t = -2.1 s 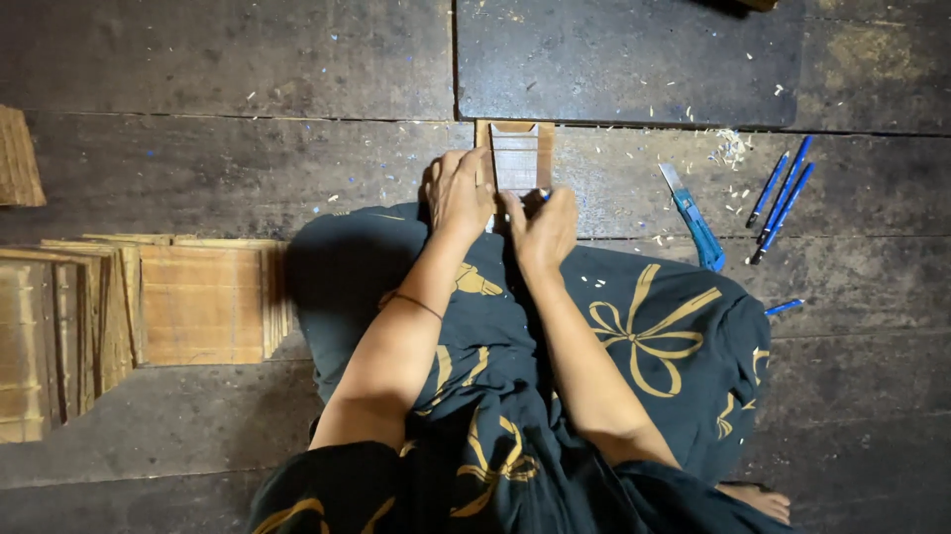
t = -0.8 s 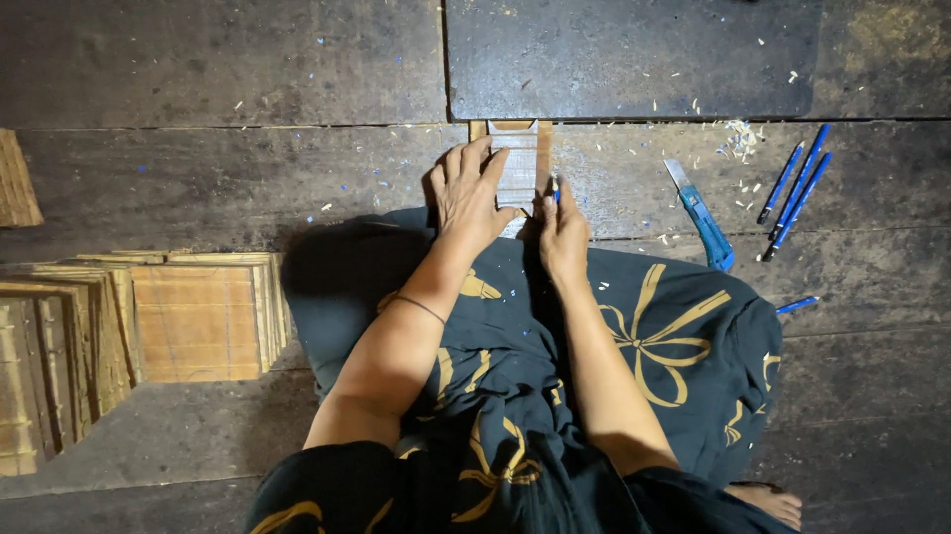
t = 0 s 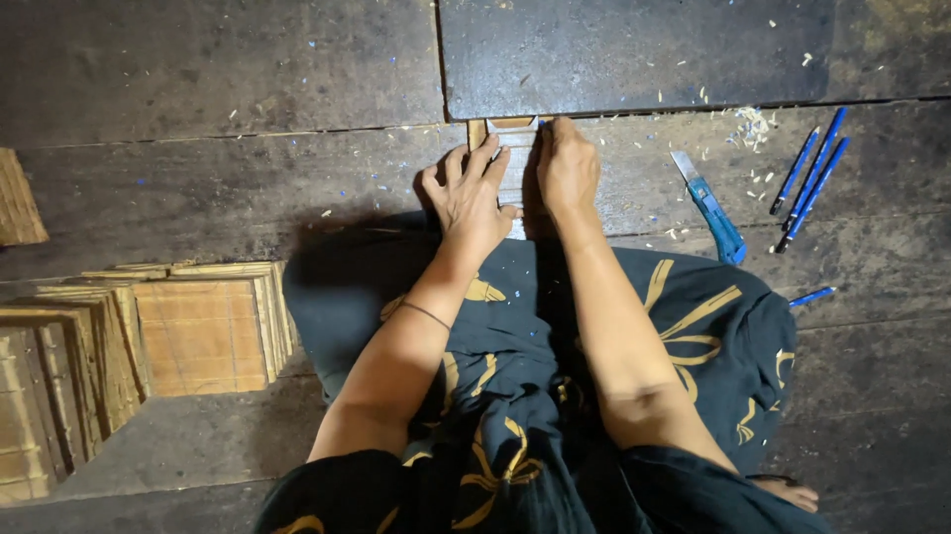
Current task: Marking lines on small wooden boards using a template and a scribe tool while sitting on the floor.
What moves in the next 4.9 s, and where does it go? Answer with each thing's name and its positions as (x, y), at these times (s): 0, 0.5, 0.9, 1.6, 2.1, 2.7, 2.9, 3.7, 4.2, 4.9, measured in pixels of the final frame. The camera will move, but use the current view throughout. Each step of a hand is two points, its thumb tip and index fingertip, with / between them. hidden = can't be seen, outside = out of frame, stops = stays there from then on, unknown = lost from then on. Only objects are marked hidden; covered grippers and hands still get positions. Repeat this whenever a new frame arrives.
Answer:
gray notched template: (514, 168) (522, 169) (520, 170) (521, 166) (520, 158) (527, 150) (529, 151) (523, 165) (519, 157) (515, 170)
blue pencil: (545, 129) (564, 201) (557, 141) (532, 183) (512, 214) (488, 134) (491, 130) (530, 140) (557, 146) (500, 123)
small square wooden board: (508, 168) (516, 170) (514, 170) (515, 168) (513, 161) (525, 163) (528, 163) (518, 164) (516, 158) (509, 171)
left hand: (516, 212)/(506, 150) (522, 216)/(510, 153) (518, 214)/(509, 153) (517, 212)/(509, 153) (505, 143)/(489, 107) (506, 141)/outside (506, 137)/outside (511, 140)/outside (504, 134)/(454, 36) (505, 149)/(444, 51)
right hand: (548, 133)/(548, 138) (570, 211)/(566, 206) (562, 144)/(558, 141) (555, 241)/(555, 242) (529, 244)/(531, 229) (491, 154)/(494, 144) (487, 152)/(489, 144) (507, 238)/(511, 226) (572, 161)/(571, 148) (516, 132)/(509, 119)

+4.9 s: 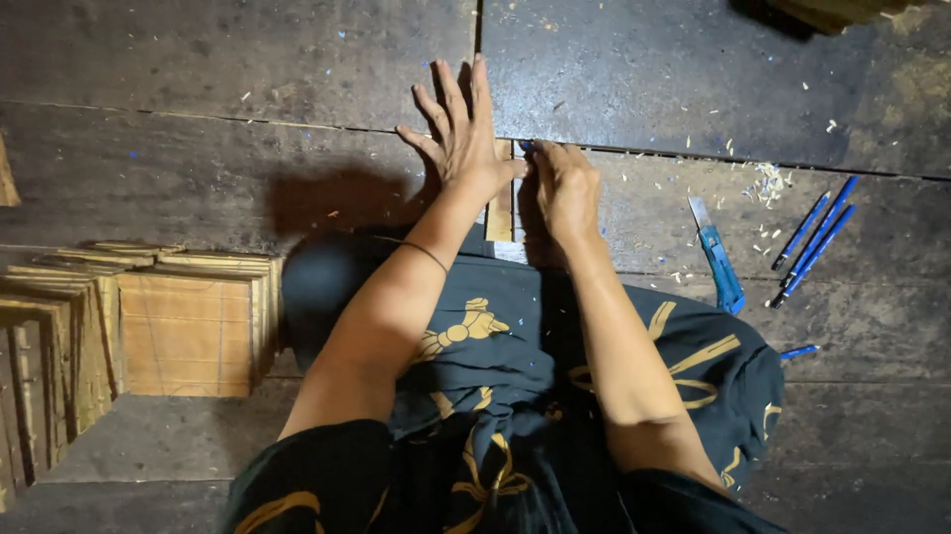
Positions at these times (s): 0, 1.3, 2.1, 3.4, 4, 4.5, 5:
gray notched template: (528, 193) (531, 193) (527, 194) (551, 188) (546, 191) (610, 205) (627, 202)
blue pencil: (528, 147) hidden hidden (545, 243) hidden hidden hidden
small square wooden board: (522, 193) (523, 193) (518, 192) (548, 188) stops
left hand: (519, 170)/(477, 62) (502, 166)/(481, 56) (493, 170)/(483, 57) (527, 160)/(501, 69) (530, 164)/(498, 73) (519, 159)/(486, 99) (565, 210)/(532, 126)
right hand: (542, 159)/(537, 145) (562, 157)/(554, 145) (560, 164)/(564, 151) (553, 269)/(554, 244) (564, 273)/(566, 266) (578, 237)/(632, 212) (597, 230)/(654, 219)

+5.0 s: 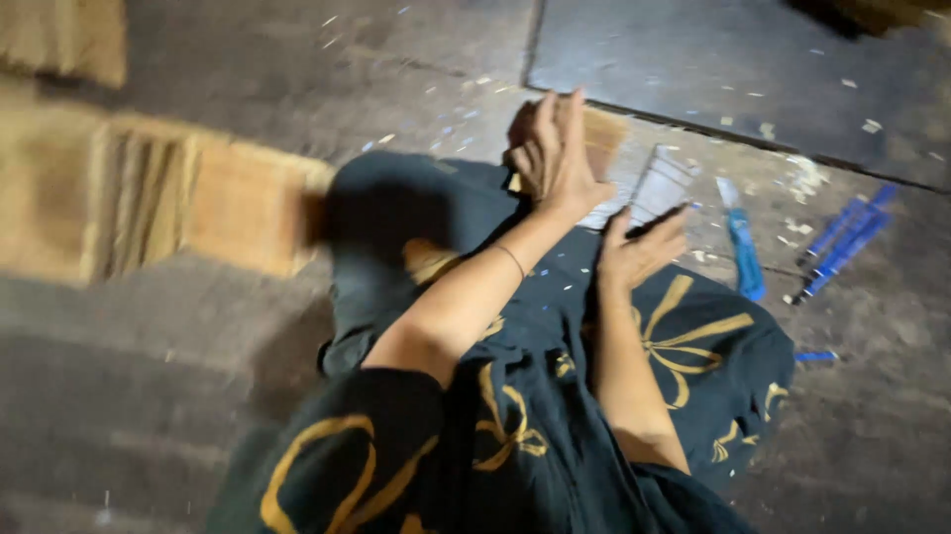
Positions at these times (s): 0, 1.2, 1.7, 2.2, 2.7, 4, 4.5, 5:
gray notched template: (663, 185) (672, 189) (713, 197) (713, 197) (713, 197) (669, 185) (592, 145) (590, 146)
blue pencil: hidden hidden outside outside (741, 185) (706, 202) (635, 151) (617, 168)
small square wooden board: (582, 148) (242, 209) stops
small square wooden board: hidden hidden outside outside (693, 151) (599, 146) stops
left hand: (599, 186)/(580, 92) (397, 184)/(380, 141) (542, 94)/(545, 55) (534, 92)/(537, 56) (544, 109)/(536, 82) (562, 190)/(581, 145) (569, 162)/(576, 134) (567, 169)/(580, 131)
right hand: (627, 214)/(686, 208) (637, 195)/(702, 201) outside outside (658, 184)/(713, 181) (632, 209)/(704, 201) (562, 177)/(633, 152) (580, 196)/(620, 170)

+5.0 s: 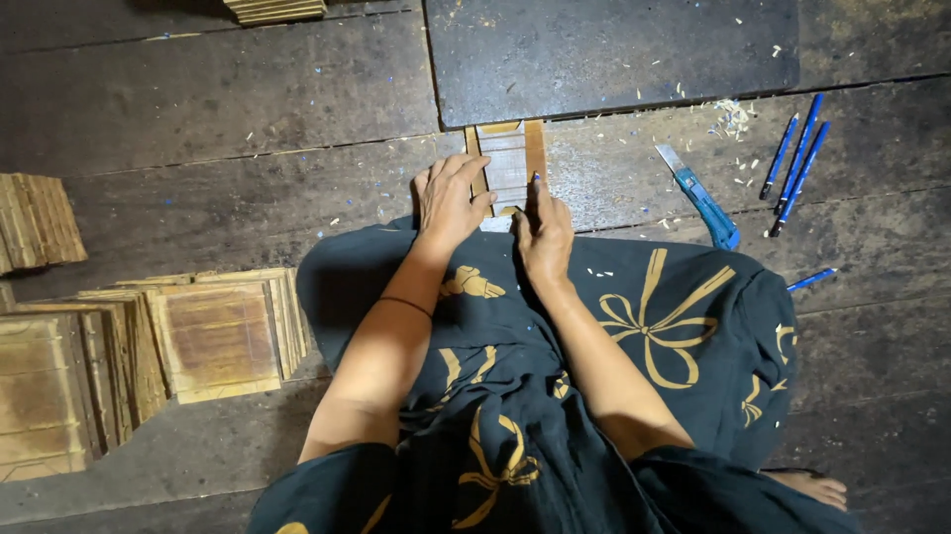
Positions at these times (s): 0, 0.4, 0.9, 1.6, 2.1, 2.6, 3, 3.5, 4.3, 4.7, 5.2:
blue pencil: (536, 178) (537, 181) (547, 176) (532, 127) (551, 194) (533, 128) (512, 158) (484, 197) hidden hidden hidden
left hand: (492, 197)/(488, 160) (497, 203)/(492, 161) (510, 210)/(499, 154) (509, 208)/(505, 160) (507, 208)/(505, 162) (508, 205)/(505, 158) (508, 202)/(504, 155) (488, 148)/(486, 129) (480, 130)/(502, 3) (489, 139)/outside (473, 119)/(501, 4)
right hand: (517, 215)/(538, 180) (520, 210)/(537, 179) (539, 192)/(548, 172) (538, 139)/(530, 131) (562, 208)/(550, 197) (543, 144)/(533, 141) (548, 246)/(538, 245) (498, 225)/(494, 191) (465, 153)/(472, 141) (491, 242)/(495, 230) (467, 152)/(470, 145)

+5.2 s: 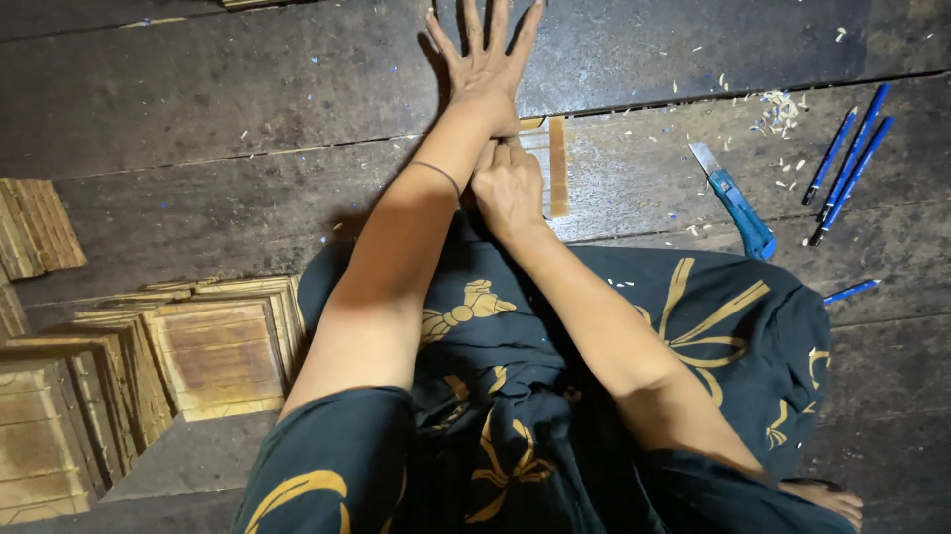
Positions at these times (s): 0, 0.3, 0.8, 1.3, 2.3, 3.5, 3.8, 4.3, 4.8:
gray notched template: (538, 163) (527, 163) (519, 172) stops
blue pencil: hidden hidden (543, 163) (502, 133) hidden hidden hidden hidden hidden
small square wooden board: (535, 169) (524, 163) (518, 171) (513, 179) stops
left hand: (496, 122)/outside (515, 146)/outside (507, 151)/(442, 63) (504, 157)/(439, 69) (484, 162)/(446, 67) (505, 157)/(443, 69) (502, 159)/(443, 70) (493, 163)/(444, 69) (485, 169)/(445, 70)
right hand: (488, 159)/(492, 152) (504, 230)/(509, 207) (562, 174)/(561, 162) (516, 144)/(514, 131) (520, 138)/(522, 137) (548, 131)/(545, 128) (550, 130)/(548, 126) (545, 128)/(548, 131) (547, 130)/(552, 137)

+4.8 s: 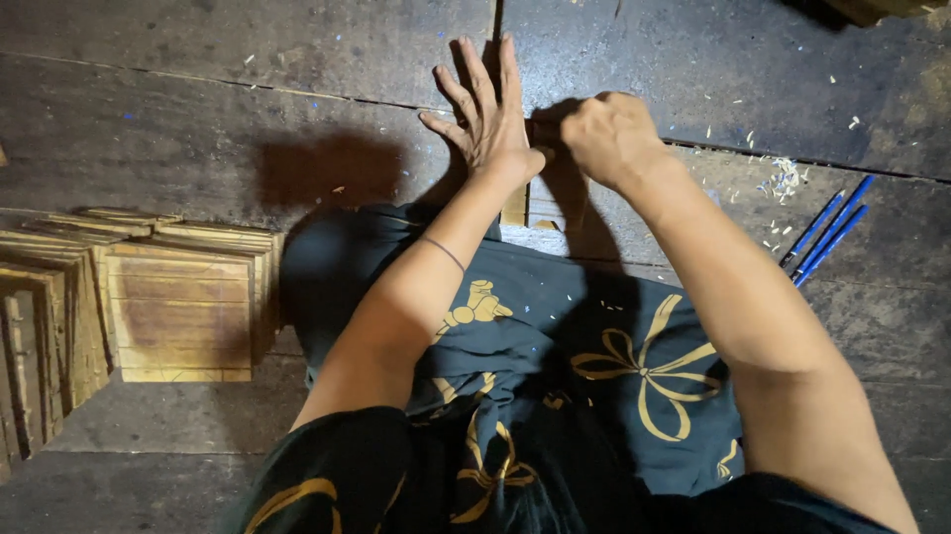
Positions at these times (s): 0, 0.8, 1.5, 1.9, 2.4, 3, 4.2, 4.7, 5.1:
gray notched template: (551, 178) (549, 176) (555, 160) (553, 160) (552, 160) (574, 161) (656, 191) stops
blue pencil: hidden (563, 241) (552, 214) (553, 219) (559, 210) (606, 167) (679, 210) (673, 222) (672, 219)
small square wooden board: (544, 177) (543, 173) (550, 157) (548, 157) (547, 158) (551, 157) (322, 269) (236, 294) (236, 294)
left hand: (512, 158)/(503, 41) (539, 155)/(531, 104) (542, 178)/(547, 126) (539, 178)/(546, 127) (535, 176)/(544, 129) (536, 164)/(546, 118) (363, 317)/(284, 248) (276, 322)/(221, 286) (140, 391)/(158, 296)
right hand: (589, 135)/(590, 144) (578, 261)/(582, 244) (548, 244)/(551, 218) (558, 240)/(561, 215) (560, 233)/(566, 216) (555, 201)/(614, 167) (627, 212)/(688, 213) stops

